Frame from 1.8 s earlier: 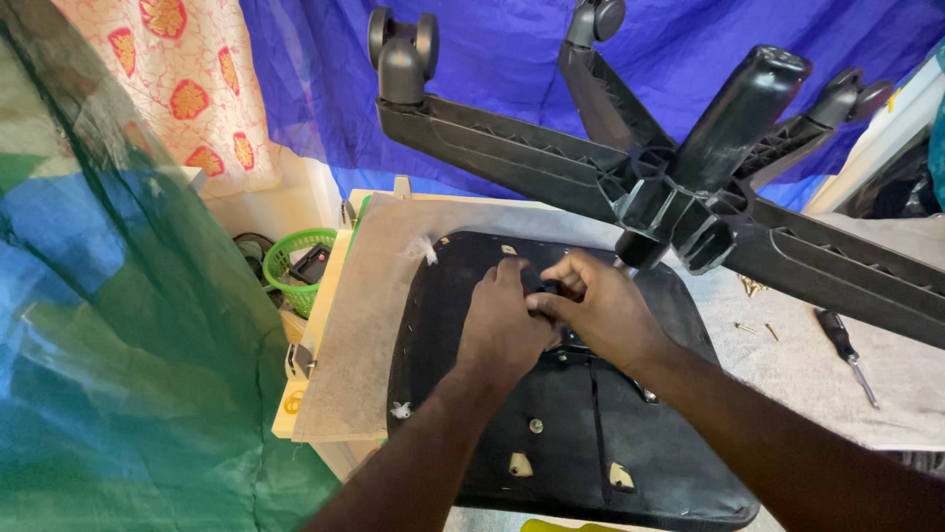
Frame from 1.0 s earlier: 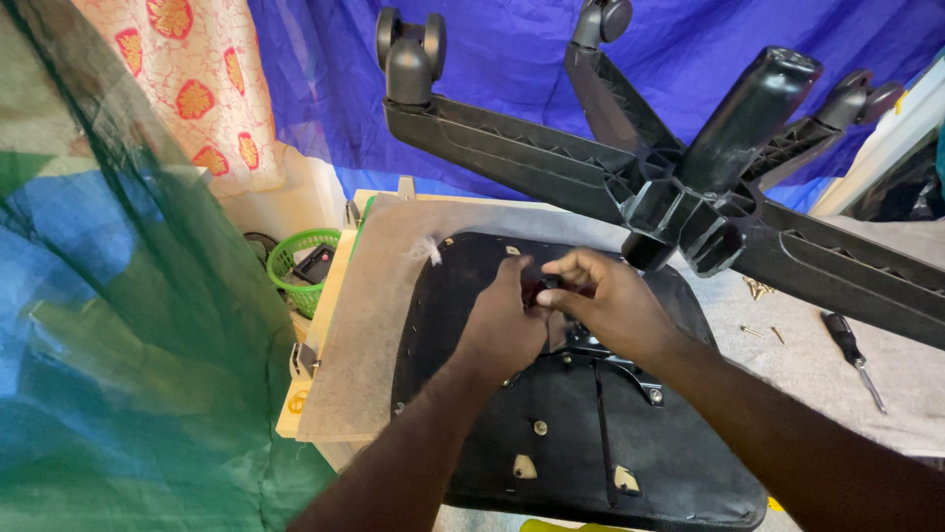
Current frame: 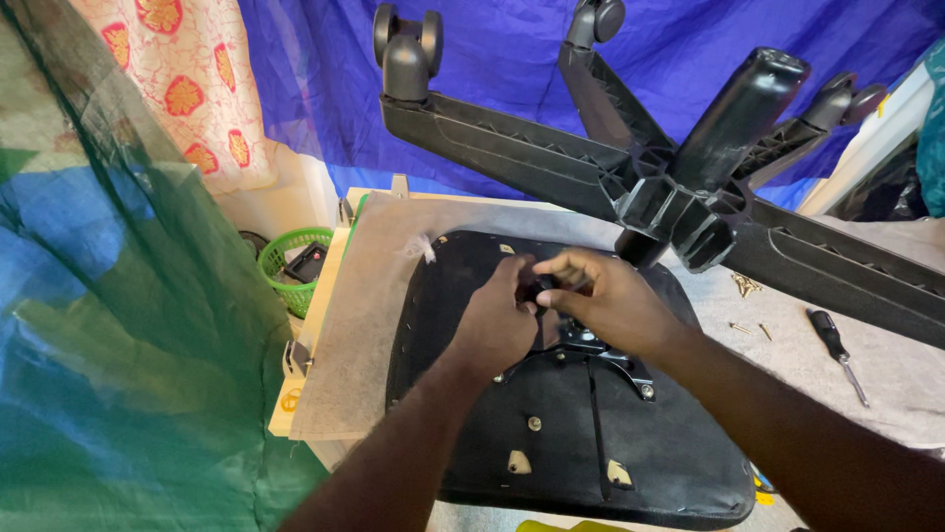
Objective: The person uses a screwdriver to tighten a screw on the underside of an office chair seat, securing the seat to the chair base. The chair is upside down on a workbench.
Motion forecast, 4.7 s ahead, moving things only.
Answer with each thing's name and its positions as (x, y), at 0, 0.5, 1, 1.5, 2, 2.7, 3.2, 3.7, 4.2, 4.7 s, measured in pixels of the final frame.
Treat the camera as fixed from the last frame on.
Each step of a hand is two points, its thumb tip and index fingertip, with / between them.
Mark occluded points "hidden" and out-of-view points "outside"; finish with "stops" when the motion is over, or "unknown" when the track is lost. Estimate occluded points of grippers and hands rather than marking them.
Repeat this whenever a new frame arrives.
left hand: (533, 302)/(529, 260) (562, 319)/(524, 261) (551, 310)/(531, 262) (560, 319)/(522, 255) (560, 312)/(527, 249) (541, 305)/(520, 259) (546, 308)/(516, 254) (548, 312)/(530, 280) (549, 307)/(518, 285) (542, 300)/(533, 281)
right hand: (541, 299)/(533, 276) (539, 301)/(554, 292) (549, 297)/(546, 278) (542, 297)/(545, 271) (543, 291)/(558, 283) (544, 299)/(536, 277) (537, 294)/(551, 281) (541, 294)/(524, 269) (531, 294)/(520, 272) (538, 293)/(525, 265)

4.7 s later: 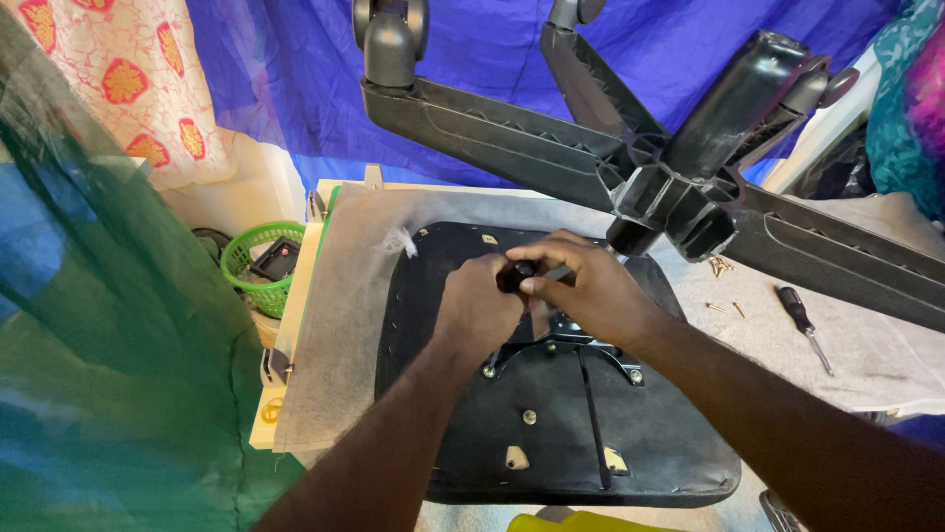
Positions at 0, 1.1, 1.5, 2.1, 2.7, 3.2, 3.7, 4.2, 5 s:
left hand: (528, 292)/(518, 273) (525, 295)/(526, 284) (535, 302)/(515, 283) (529, 299)/(518, 277) (541, 305)/(507, 254) (529, 299)/(497, 253) (542, 310)/(504, 244) (530, 298)/(501, 250) (532, 302)/(518, 284)
right hand: (525, 286)/(510, 258) (531, 288)/(512, 261) (523, 287)/(530, 267) (527, 287)/(517, 256) (519, 286)/(539, 278) (529, 289)/(508, 263) (518, 286)/(539, 278) (530, 293)/(516, 266) (530, 284)/(524, 260)

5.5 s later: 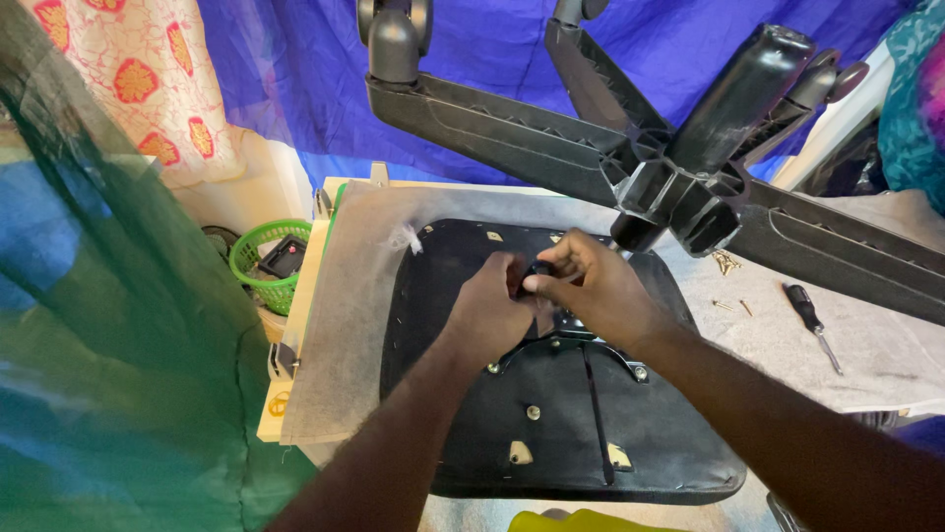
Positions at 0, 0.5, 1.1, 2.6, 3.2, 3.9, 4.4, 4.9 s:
left hand: (544, 299)/(518, 263) (531, 294)/(511, 269) (546, 311)/(514, 248) (533, 294)/(512, 242) (557, 311)/(525, 281) (553, 309)/(537, 286) (546, 307)/(529, 286) (543, 292)/(537, 271)
right hand: (529, 281)/(539, 265) (529, 295)/(516, 264) (528, 291)/(542, 282) (545, 292)/(520, 259) (528, 291)/(556, 281) (542, 289)/(527, 269) (532, 293)/(548, 279) (543, 285)/(531, 265)

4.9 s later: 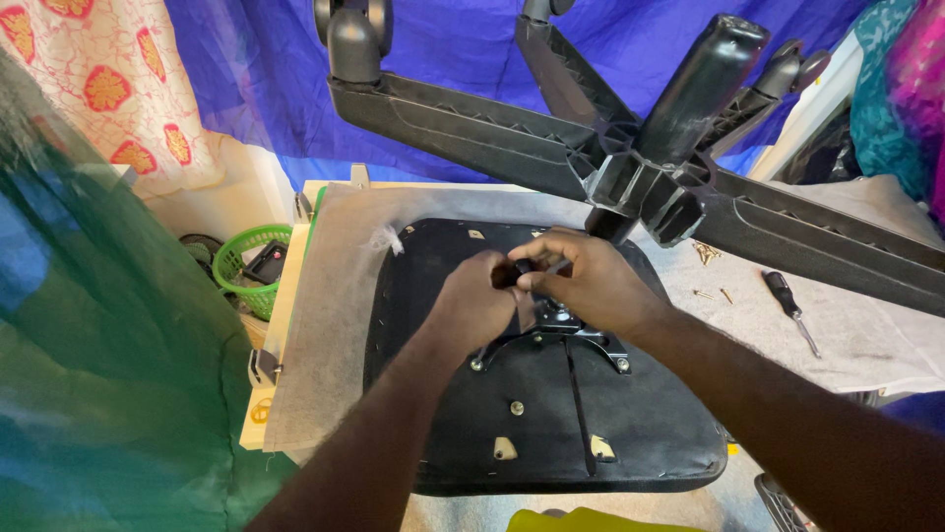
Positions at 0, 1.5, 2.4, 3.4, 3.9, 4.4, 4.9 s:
left hand: (523, 287)/(518, 267) (523, 298)/(504, 273) (510, 286)/(482, 251) (521, 292)/(490, 246) (509, 288)/(482, 239) (527, 312)/(489, 250) (511, 297)/(477, 248)
right hand: (522, 280)/(510, 261) (508, 281)/(501, 262) (516, 286)/(496, 244) (510, 280)/(502, 255) (511, 282)/(502, 256) (506, 285)/(523, 272) (514, 286)/(492, 260)

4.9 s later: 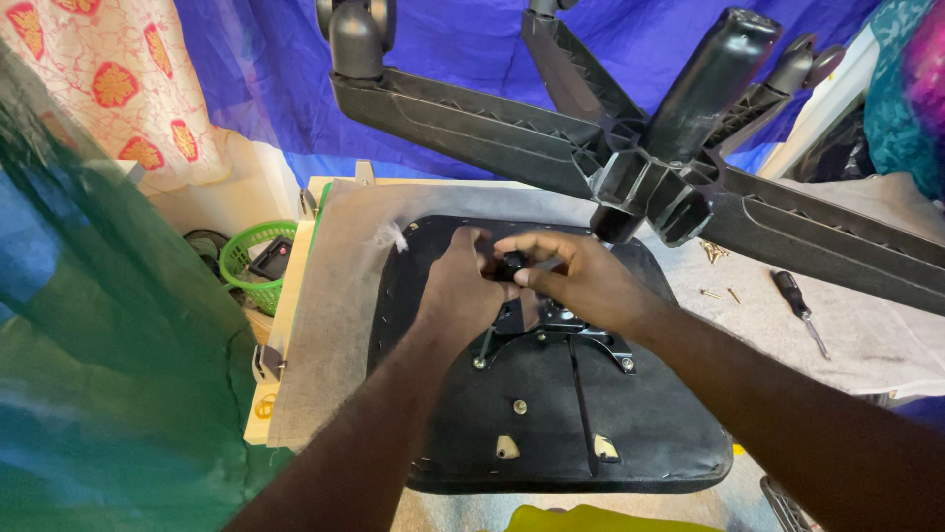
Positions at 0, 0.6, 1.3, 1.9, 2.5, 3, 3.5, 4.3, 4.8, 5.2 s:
left hand: (516, 289)/(482, 240) (531, 294)/(507, 272) (519, 276)/(500, 248) (529, 297)/(511, 275) (533, 300)/(509, 272) (531, 298)/(511, 275) (532, 286)/(507, 250) (520, 285)/(513, 273) (532, 299)/(502, 273) (525, 291)/(506, 270)
right hand: (519, 278)/(498, 252) (511, 279)/(535, 268) (523, 275)/(506, 253) (512, 272)/(529, 263) (521, 277)/(523, 256) (513, 277)/(512, 260) (520, 277)/(502, 254) (519, 276)/(505, 254) (520, 275)/(519, 252) (519, 283)/(524, 258)

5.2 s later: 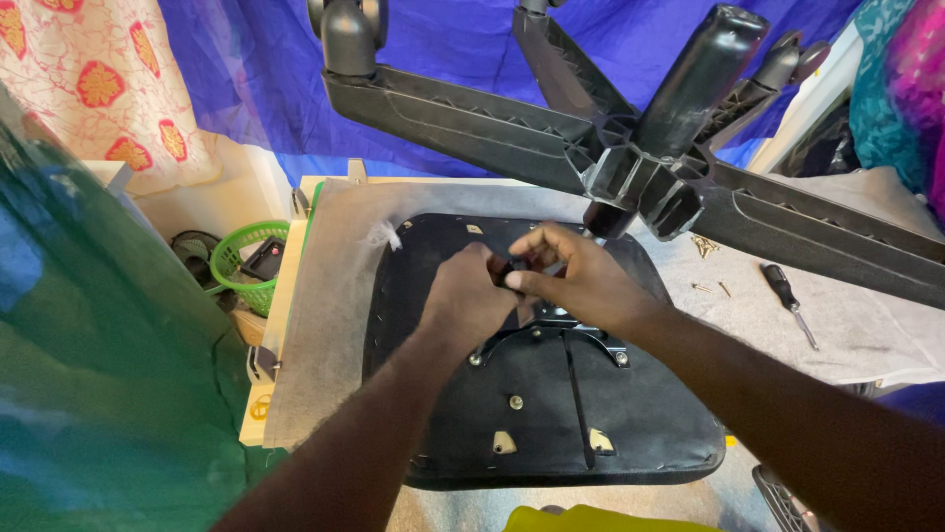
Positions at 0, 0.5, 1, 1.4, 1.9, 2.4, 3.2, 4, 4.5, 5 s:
left hand: (519, 293)/(500, 272) (520, 295)/(513, 272) (533, 307)/(502, 285) (514, 291)/(506, 278) (537, 304)/(503, 268) (512, 284)/(491, 246) (531, 304)/(495, 236) (534, 301)/(491, 235) (517, 289)/(490, 237) (534, 305)/(493, 236)
right hand: (513, 284)/(517, 259) (521, 281)/(505, 260) (509, 278)/(536, 274) (521, 284)/(496, 259) (510, 272)/(524, 265) (522, 282)/(499, 257) (513, 284)/(521, 269) (516, 282)/(525, 269) (529, 285)/(501, 256) (512, 281)/(517, 268)

